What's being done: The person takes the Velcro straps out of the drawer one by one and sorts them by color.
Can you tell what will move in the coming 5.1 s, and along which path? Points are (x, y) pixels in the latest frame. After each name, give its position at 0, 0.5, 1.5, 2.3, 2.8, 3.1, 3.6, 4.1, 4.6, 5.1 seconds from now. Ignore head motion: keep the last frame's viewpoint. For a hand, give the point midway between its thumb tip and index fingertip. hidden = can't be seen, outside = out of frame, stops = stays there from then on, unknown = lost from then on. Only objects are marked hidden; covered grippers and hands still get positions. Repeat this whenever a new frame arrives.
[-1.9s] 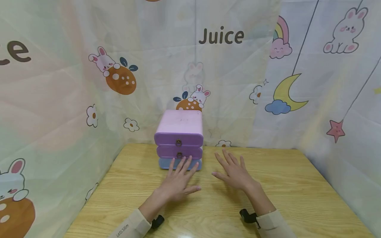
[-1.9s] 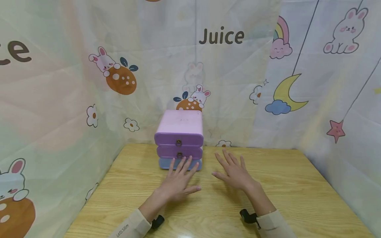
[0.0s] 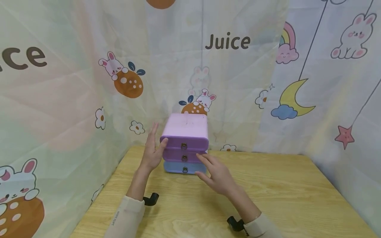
purple plastic drawer: (185, 143) (185, 143) (185, 143) (185, 143) (185, 143) (185, 143) (185, 143) (185, 145) (185, 149) (183, 151)
right hand: (197, 164) (188, 161) (181, 157) (181, 157) (183, 155) (185, 152) (182, 153) (182, 156) (183, 159) (181, 162)

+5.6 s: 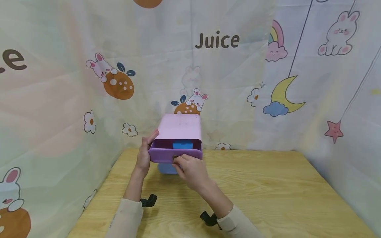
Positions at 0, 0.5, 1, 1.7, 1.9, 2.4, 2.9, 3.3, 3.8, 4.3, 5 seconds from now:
purple plastic drawer: (176, 154) (175, 156) (175, 158) (174, 161) (174, 163) stops
blue Velcro strap roll: (183, 145) (183, 145) (183, 145) (183, 145) (183, 145) (183, 145) (183, 145) (183, 145) (182, 157) stops
right hand: (174, 165) (173, 168) (171, 171) (171, 174) (170, 175) (169, 176) (172, 162) (178, 153) (180, 160) stops

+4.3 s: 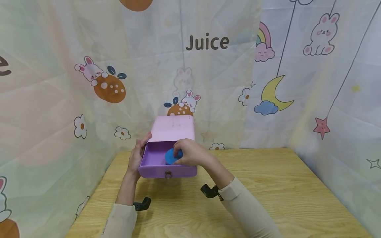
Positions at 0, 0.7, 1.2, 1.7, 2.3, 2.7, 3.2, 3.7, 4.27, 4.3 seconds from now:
blue Velcro strap roll: (174, 156) (174, 155) (176, 151) (184, 146) (193, 147) (202, 145) (208, 145) (210, 151) (211, 159) (211, 159)
right hand: (175, 163) (175, 163) (176, 158) (183, 153) (193, 153) (200, 151) (207, 150) (210, 155) (211, 164) (211, 164)

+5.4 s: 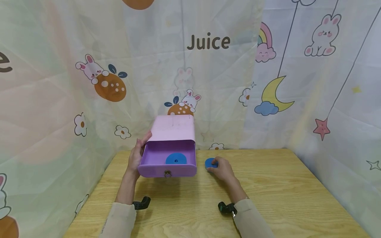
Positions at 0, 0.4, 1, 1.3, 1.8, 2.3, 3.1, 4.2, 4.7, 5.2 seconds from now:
right hand: (211, 167) (211, 167) (208, 153) (207, 147) (205, 143) (197, 143) (180, 152) (178, 164) stops

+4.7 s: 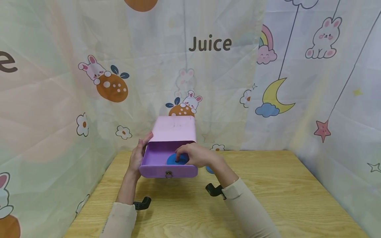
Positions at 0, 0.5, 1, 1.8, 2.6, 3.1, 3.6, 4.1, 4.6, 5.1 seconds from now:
blue Velcro strap roll: (177, 160) (177, 159) (177, 156) (178, 152) (185, 150) (193, 147) (201, 147) (207, 148) (209, 156) (210, 161)
right hand: (178, 167) (178, 166) (179, 162) (180, 159) (187, 157) (195, 155) (202, 154) (208, 153) (210, 162) (211, 166)

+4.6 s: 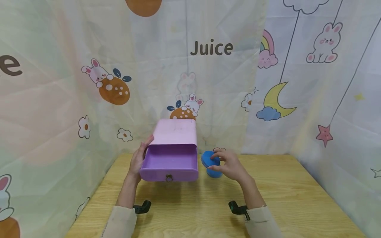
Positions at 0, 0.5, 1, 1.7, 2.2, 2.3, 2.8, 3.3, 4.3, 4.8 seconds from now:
blue Velcro strap roll: (210, 159) (211, 164) (210, 168) (215, 176) (216, 181) stops
right hand: (211, 165) (212, 170) (212, 174) (217, 181) (218, 186) (218, 186) (218, 187) (218, 186) (204, 158) (194, 159)

